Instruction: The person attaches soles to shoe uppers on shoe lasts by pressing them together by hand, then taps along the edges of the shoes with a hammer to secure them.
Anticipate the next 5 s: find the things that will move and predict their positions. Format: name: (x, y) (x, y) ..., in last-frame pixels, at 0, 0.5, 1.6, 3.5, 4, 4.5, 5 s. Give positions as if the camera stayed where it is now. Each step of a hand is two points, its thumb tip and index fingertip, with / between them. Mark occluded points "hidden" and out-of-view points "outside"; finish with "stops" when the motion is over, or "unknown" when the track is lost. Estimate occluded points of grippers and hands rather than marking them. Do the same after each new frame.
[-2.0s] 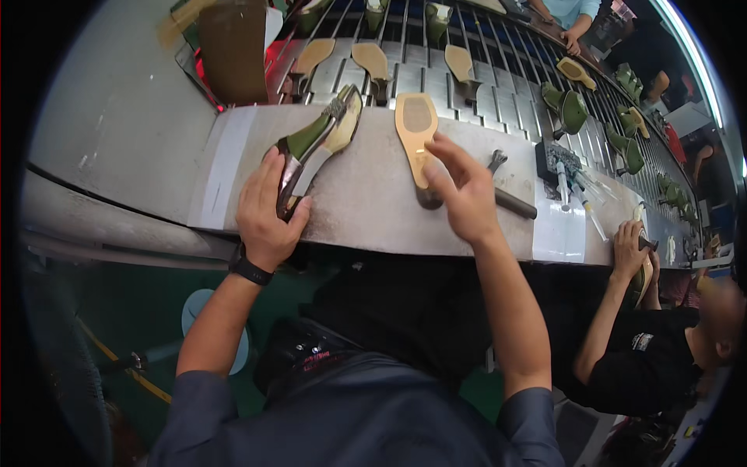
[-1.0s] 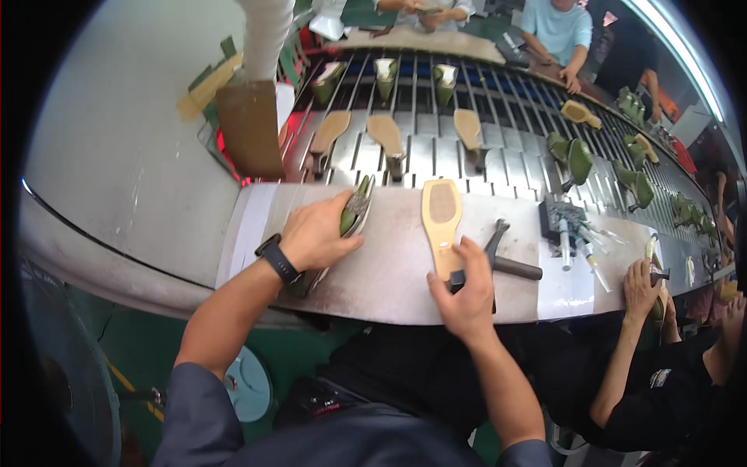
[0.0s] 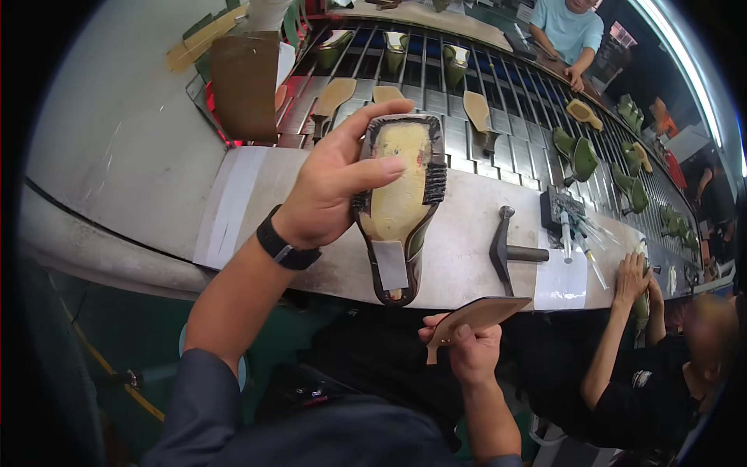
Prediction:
green lasted shoe upper with metallic straps: (397, 204) (410, 194) (358, 221) (270, 239) (306, 250) (359, 217) (361, 221)
tan heeled sole: (469, 321) (415, 277) (388, 285) (308, 306) (272, 284) (343, 259) (346, 267)
left hand: (397, 157)/(408, 109) (392, 174)/(437, 159) (380, 230)/(425, 192) (292, 240)/(296, 218) (271, 212)/(280, 205) (320, 256)/(322, 214) (326, 264)/(331, 220)
right hand: (455, 322)/(438, 316) (409, 283)/(383, 291) (395, 298)/(373, 307) (316, 317)/(330, 328) (291, 302)/(320, 319) (350, 267)/(363, 262) (357, 272)/(367, 265)

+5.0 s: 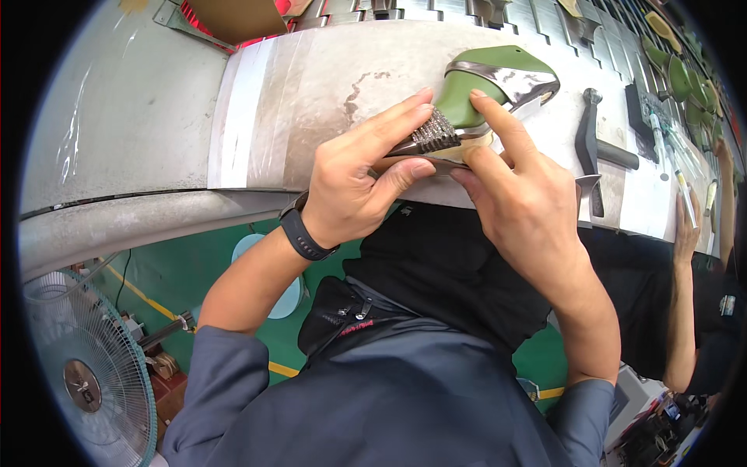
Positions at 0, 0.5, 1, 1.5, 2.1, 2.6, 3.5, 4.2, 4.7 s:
green lasted shoe upper with metallic straps: (473, 103) (477, 105) (464, 107) (475, 102) (466, 104) (463, 101) (476, 94) (487, 98) (471, 99)
tan heeled sole: (455, 166) (460, 160) (444, 172) (445, 169) (441, 159) (447, 154) (458, 143) (461, 154) (454, 153)
left hand: (427, 163)/(432, 101) (441, 157)/(462, 120) (449, 81)/(442, 112) (453, 133)/(416, 117) (414, 157)/(418, 106) (427, 141)/(431, 110) (440, 137)/(454, 109) (446, 140)/(467, 116) (421, 144)/(434, 101)
right hand: (467, 171)/(482, 162) (477, 168)/(483, 157) (474, 173)/(482, 164) (472, 169)/(485, 165) (473, 158)/(477, 140) (469, 148)/(479, 133) (467, 145)/(479, 131) (478, 149)/(485, 138) (482, 146)/(500, 139)

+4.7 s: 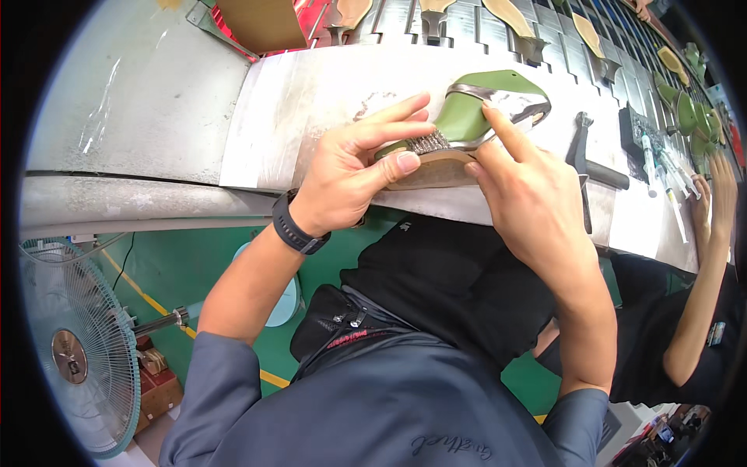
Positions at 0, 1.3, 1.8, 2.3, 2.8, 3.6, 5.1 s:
green lasted shoe upper with metallic straps: (467, 119) (461, 135) (467, 159) (456, 140) (472, 146) (477, 153) (454, 155)
tan heeled sole: (449, 167) (467, 176) (490, 195) (478, 171) (504, 166) (508, 173) (446, 203)
left hand: (420, 157)/(434, 120) (538, 110)/(527, 70) (508, 85)/(518, 97) (483, 40)/(515, 102) (522, 45)/(518, 60) (514, 45)/(508, 62) (457, 209)/(456, 150)
right hand: (476, 162)/(493, 156) (568, 169)/(566, 153) (520, 151)/(525, 114) (497, 140)/(503, 107) (513, 88)/(520, 76) (491, 89)/(507, 79) (478, 181)/(477, 134)

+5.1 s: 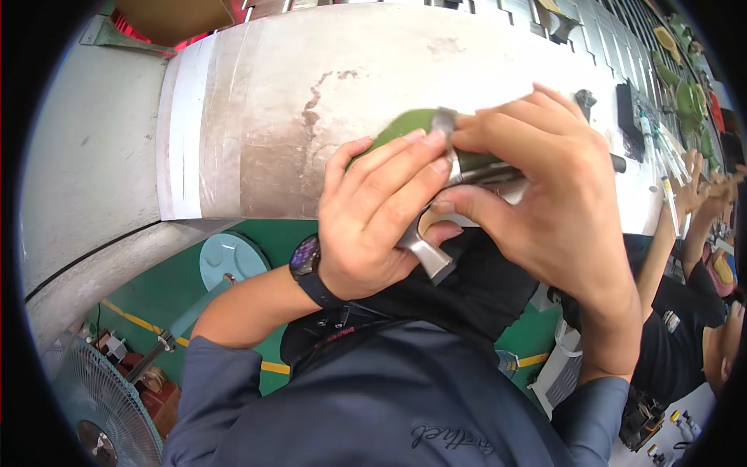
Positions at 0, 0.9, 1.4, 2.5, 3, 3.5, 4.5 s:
green lasted shoe upper with metallic straps: (444, 158) (476, 123) (510, 104) (509, 118) (496, 119) (482, 131) (498, 130)
tan heeled sole: (438, 222) (503, 135) (534, 109) (531, 128) (526, 133) (504, 147) (525, 131)
cobbler's hammer: (601, 146) (638, 183) (622, 152) (627, 165) (566, 221) (552, 230) (644, 138)
left hand: (447, 219)/(449, 157) (514, 74)/(510, 52) (524, 100)/(516, 57) (533, 83)/(515, 61) (531, 74)/(518, 60) (503, 80)/(494, 71) (511, 140)/(514, 55)
right hand: (474, 189)/(474, 132) (599, 149)/(593, 125) (585, 158)/(579, 129) (572, 162)/(586, 129) (504, 208)/(536, 171) (500, 213)/(527, 176) (598, 118)/(594, 98)

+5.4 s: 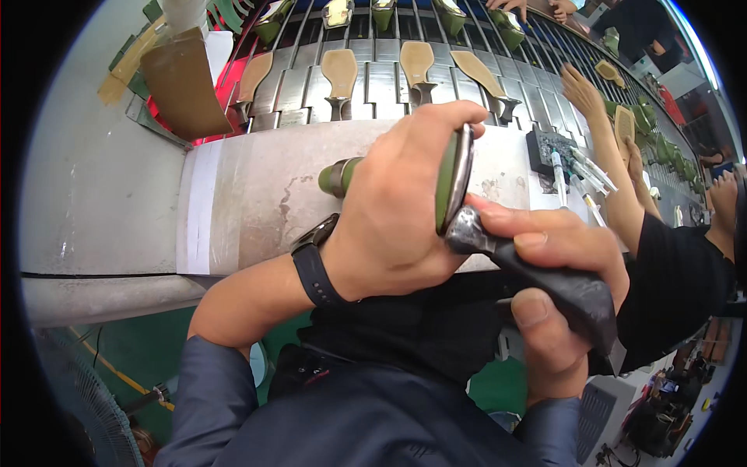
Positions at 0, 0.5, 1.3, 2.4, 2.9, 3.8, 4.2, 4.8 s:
green lasted shoe upper with metallic straps: (432, 187) (355, 247) (360, 227) (358, 232) (366, 225) (378, 238) (375, 240) (369, 228)
tan heeled sole: (468, 175) (385, 213) (392, 226) (392, 230) (403, 225) (412, 225) (410, 225) (404, 226)
cobbler's hammer: (554, 286) (492, 332) (458, 259) (520, 301) (544, 279) (454, 207) (447, 183) (472, 203)
left hand: (476, 211)/(477, 112) (426, 306)/(389, 251) (387, 274)/(381, 260) (384, 273)/(380, 258) (393, 267)/(387, 255) (399, 298)/(394, 286) (398, 303)/(394, 286) (406, 287)/(387, 261)
right hand: (533, 319)/(543, 232) (450, 332)/(456, 268) (421, 273)/(427, 250) (507, 319)/(520, 252) (503, 280)/(511, 214) (425, 214)/(421, 198) (414, 189)/(418, 190) (431, 216)/(428, 209)

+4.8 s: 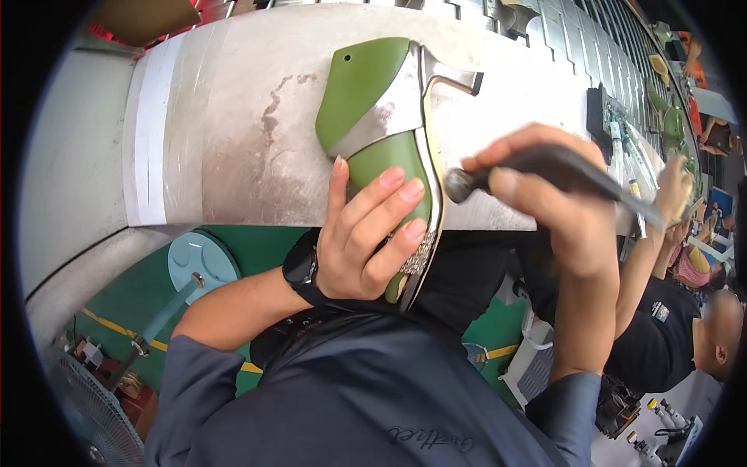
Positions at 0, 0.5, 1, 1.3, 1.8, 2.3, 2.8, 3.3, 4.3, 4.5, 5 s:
green lasted shoe upper with metallic straps: (383, 158) (381, 141) (445, 92) (606, 18) (602, 27) stops
tan heeled sole: (437, 163) (426, 180) (431, 144) (580, 35) hidden hidden hidden hidden hidden hidden hidden
cobbler's hammer: (554, 169) (519, 133) (539, 146) stops
tan heeled sole: hidden outside outside outside outside outside outside (575, 28) (457, 58) (461, 64) (459, 220)
green lasted shoe upper with metallic straps: hidden hidden outside outside outside outside outside (292, 3) (266, 82) (275, 76) (369, 47)
left hand: (423, 241)/(414, 220) (400, 249)/(310, 164) (300, 130)/(308, 78) (363, 173)/(368, 148) (348, 177)/(352, 154) outside outside (251, 92)/(243, 11) (243, 71)/(206, 30) (336, 11)/(303, 11) outside
right hand: (503, 176)/(488, 155) (525, 151)/(530, 110) (567, 151)/(500, 94) (611, 24)/(607, 25) (533, 23)/(533, 16) (539, 14)/(539, 13) (544, 21)/outside (599, 17)/(599, 20) (444, 66)/(466, 126) (454, 116)/(478, 101) (496, 281)/(478, 234)

